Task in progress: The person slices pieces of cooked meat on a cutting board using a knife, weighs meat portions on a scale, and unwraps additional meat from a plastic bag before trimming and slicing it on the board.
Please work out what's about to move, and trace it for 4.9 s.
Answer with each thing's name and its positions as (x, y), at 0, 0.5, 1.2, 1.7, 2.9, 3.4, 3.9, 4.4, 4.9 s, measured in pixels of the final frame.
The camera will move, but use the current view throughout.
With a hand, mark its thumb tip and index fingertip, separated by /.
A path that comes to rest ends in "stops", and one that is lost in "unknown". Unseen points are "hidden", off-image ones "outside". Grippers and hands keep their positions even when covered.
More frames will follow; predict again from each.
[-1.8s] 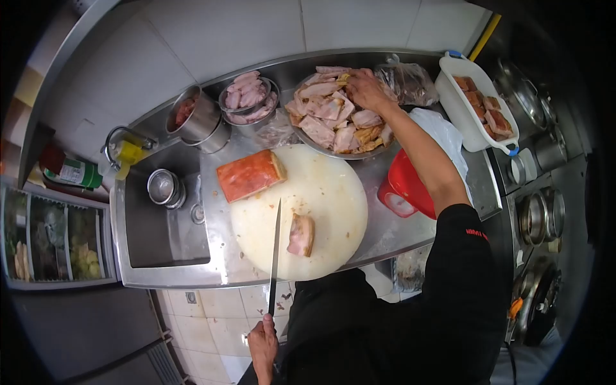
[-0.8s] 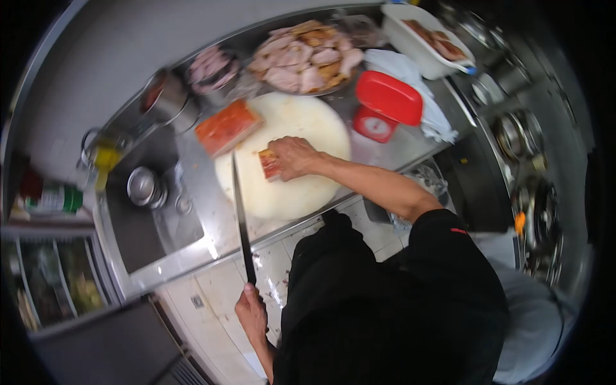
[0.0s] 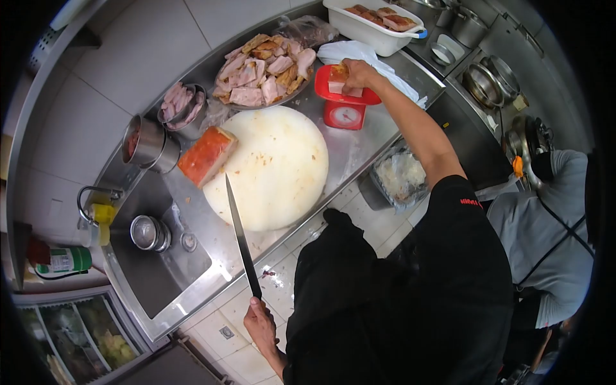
long kitchen knife: (244, 250) (253, 225) (272, 139) (275, 132) (222, 221) (220, 248) (213, 240) (242, 233) (239, 203)
small chunk of roast pork belly: (343, 81) (344, 81) outside (386, 28) hidden hidden hidden hidden hidden
large block of roast pork belly: (207, 156) (207, 156) (207, 156) (207, 156) (207, 156) (207, 156) (202, 160) (270, 159) (253, 144)
left hand: (250, 297)/(266, 314) (253, 274)/(268, 292) (284, 172)/(296, 193) (297, 163)/(295, 174) (236, 267)/(255, 285) (235, 293)/(254, 308) (235, 283)/(258, 295) (259, 282)/(281, 292) (250, 247)/(267, 266)
right hand: (347, 93)/(344, 66) (349, 86)/(348, 54) outside (392, 35)/(383, 21) (314, 143)/(300, 124) (288, 97)/(285, 85) (221, 164)/(193, 148) (282, 161)/(267, 154) (247, 160)/(239, 136)

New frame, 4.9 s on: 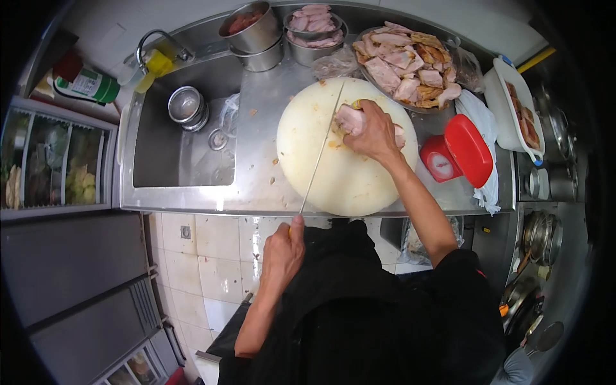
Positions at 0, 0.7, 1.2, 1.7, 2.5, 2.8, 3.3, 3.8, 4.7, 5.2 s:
long kitchen knife: (316, 168) (323, 167) (332, 137) (321, 166) (291, 187) (282, 190) (284, 187) (300, 188) (326, 165) (320, 189)
large block of roast pork belly: (366, 126) (364, 124) (363, 125) (363, 128) (359, 145) (349, 136) (355, 143) stops
left hand: (297, 217)/(294, 239) (309, 211)/(300, 234) (323, 165)/(313, 186) (312, 201)/(302, 221) (278, 234)/(282, 256) (269, 240)/(276, 260) (271, 240)/(276, 260) (285, 235)/(283, 254) (319, 207)/(309, 232) (305, 235)/(298, 260)
right hand: (350, 134)/(359, 107) (348, 133)/(355, 105) (347, 132)/(354, 103) (345, 135)/(354, 105) (370, 142)/(356, 111) (353, 133)/(346, 119) (346, 158)/(345, 114) (344, 152)/(350, 120) stops

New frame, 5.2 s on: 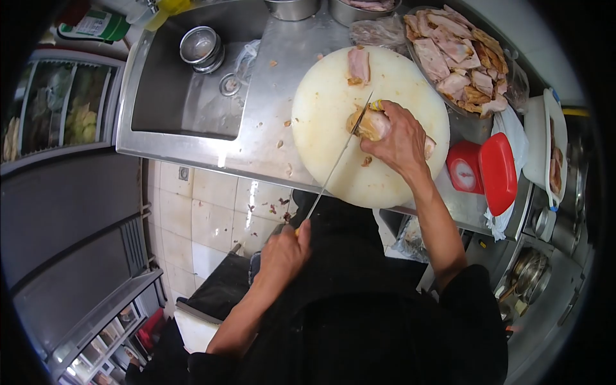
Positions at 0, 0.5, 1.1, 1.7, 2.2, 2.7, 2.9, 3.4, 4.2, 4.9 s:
long kitchen knife: (332, 171) (335, 163) (293, 160) (267, 160) (279, 147) (293, 143) (294, 143) (285, 150) (298, 158) (354, 193)
large block of roast pork belly: (387, 131) (387, 128) (387, 138) (387, 138) (387, 138) (387, 138) (387, 138) (387, 138) (382, 147) (373, 165)
browned slice of pork: hidden (354, 118) (335, 98) (324, 65) (378, 56) (429, 54) (422, 61) stops
left hand: (305, 220)/(292, 244) (312, 202)/(298, 221) (269, 216)/(268, 234) (255, 220)/(266, 249) (265, 211)/(274, 239) (279, 206)/(286, 235) (280, 205)/(286, 233) (270, 210)/(279, 231) (272, 215)/(273, 239) (308, 248)/(290, 265)
right hand: (370, 138)/(381, 105) (368, 135)/(383, 102) (345, 101)/(363, 55) (329, 89)/(318, 69) (425, 63)/(423, 47) (432, 74)/(433, 55) (429, 77)/(427, 62) (420, 75)/(418, 69) (396, 173)/(403, 145) (380, 196)/(403, 166)

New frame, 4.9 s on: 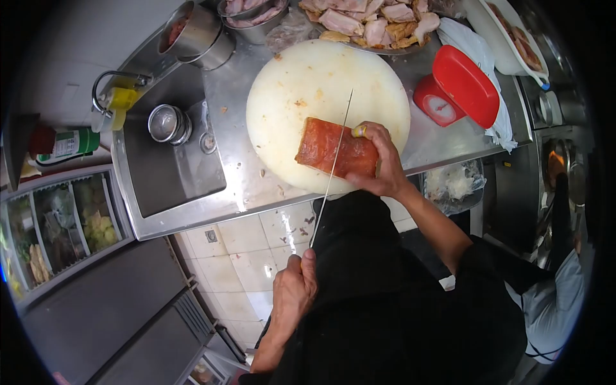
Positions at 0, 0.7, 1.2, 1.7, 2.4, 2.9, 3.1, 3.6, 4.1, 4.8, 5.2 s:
long kitchen knife: (329, 183) (330, 190) (339, 148) (337, 161) (337, 164) (328, 186) (316, 175) (302, 143) (312, 159) (304, 172) (297, 169)
large block of roast pork belly: (337, 149) (335, 150) (335, 145) (339, 153) (339, 153) (350, 151) (361, 134) (372, 113) (459, 71) (452, 71) (379, 105)
square piece of roast pork belly: hidden hidden hidden hidden hidden (310, 141) (303, 136) (284, 110) stops
left hand: (309, 250)/(304, 272) (313, 262)/(305, 283) (327, 199)/(315, 222) (327, 194)/(320, 218) (329, 190)/(321, 211) (313, 228)/(304, 248) (299, 217)/(291, 237) (289, 190)/(283, 212) (292, 217)/(293, 236) (288, 232)/(294, 252) (282, 229)/(298, 251)
right hand: (355, 173)/(360, 135) (348, 158)/(358, 129) (351, 157)/(355, 129) (307, 65)/(309, 41) (314, 80)/(317, 52) (345, 171)/(354, 114) (350, 155)/(376, 96) (377, 136)/(378, 100) (455, 86)/(467, 57) (451, 91)/(455, 49) (387, 102)/(376, 77)

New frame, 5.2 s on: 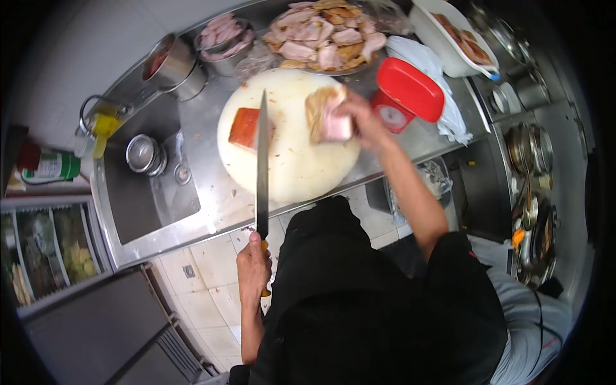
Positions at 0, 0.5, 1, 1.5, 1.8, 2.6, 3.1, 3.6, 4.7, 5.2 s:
long kitchen knife: (263, 178) (284, 170) (288, 180) (292, 161) (297, 137) (284, 168) (230, 182) (224, 189) (243, 168) (243, 175)
large block of roast pork belly: (329, 115) (304, 145) (302, 144) (302, 143) (304, 142) (317, 130) (322, 123) stops
ragged pork trimming: hidden hidden hidden (287, 143) (287, 143) (274, 143) (270, 149) (266, 160) (354, 38) hidden
left hand: (252, 232)/(270, 256) (273, 227)/(277, 251) (275, 238)/(274, 263) (281, 207)/(278, 232) (290, 166)/(288, 192) (278, 213)/(279, 234) (233, 234)/(252, 253) (230, 246)/(251, 269) (252, 226)/(269, 248) (249, 235)/(267, 254)
right hand: (334, 109)/(325, 92) (300, 140)/(311, 119) (300, 143)/(311, 119) (302, 143)/(309, 119) (302, 142)/(310, 118) (306, 147)/(328, 108) (282, 161)/(269, 136) (278, 162)/(278, 152) (352, 45)/(348, 27) (296, 127)/(294, 110)

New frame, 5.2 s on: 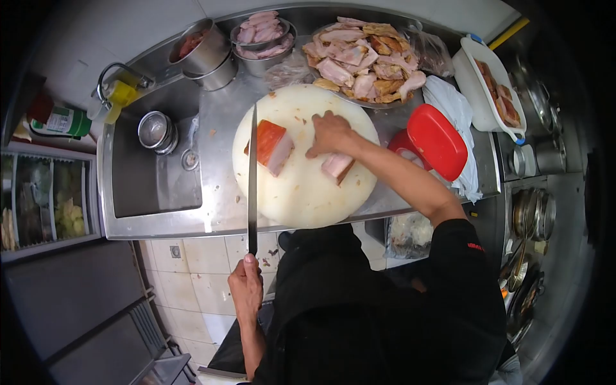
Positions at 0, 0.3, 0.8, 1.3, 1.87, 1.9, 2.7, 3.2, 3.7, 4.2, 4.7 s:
long kitchen knife: (253, 193) (239, 204) (248, 197) (261, 193) (227, 216) (226, 215) (249, 207) (237, 217) (234, 214) (264, 207) (273, 215)
large block of roast pork belly: (339, 165) (339, 165) (339, 165) (342, 167) (320, 143) (324, 142) (436, 138) (435, 138) (426, 128) (300, 184) (303, 179)
small strip of pork: (304, 145) (299, 144) (420, 187) hidden hidden hidden hidden hidden hidden hidden hidden
left hand: (247, 254)/(259, 273) (239, 260)/(254, 279) (240, 250)/(250, 271) (246, 250)/(253, 267) (229, 270)/(245, 287) (229, 269)/(244, 286) (235, 255)/(242, 271) (227, 265)/(237, 279) (226, 266)/(238, 281) (249, 263)/(256, 279) (255, 269)/(260, 288)
right hand: (316, 152)/(318, 133) (307, 155)/(300, 146) (419, 186)/(421, 180) (355, 176)/(342, 164) (332, 156)/(323, 126) (335, 157)/(328, 126) (432, 150)/(450, 118) (432, 152)/(448, 113) (420, 145)/(430, 111) (307, 215)/(304, 187) (304, 173)/(307, 156)

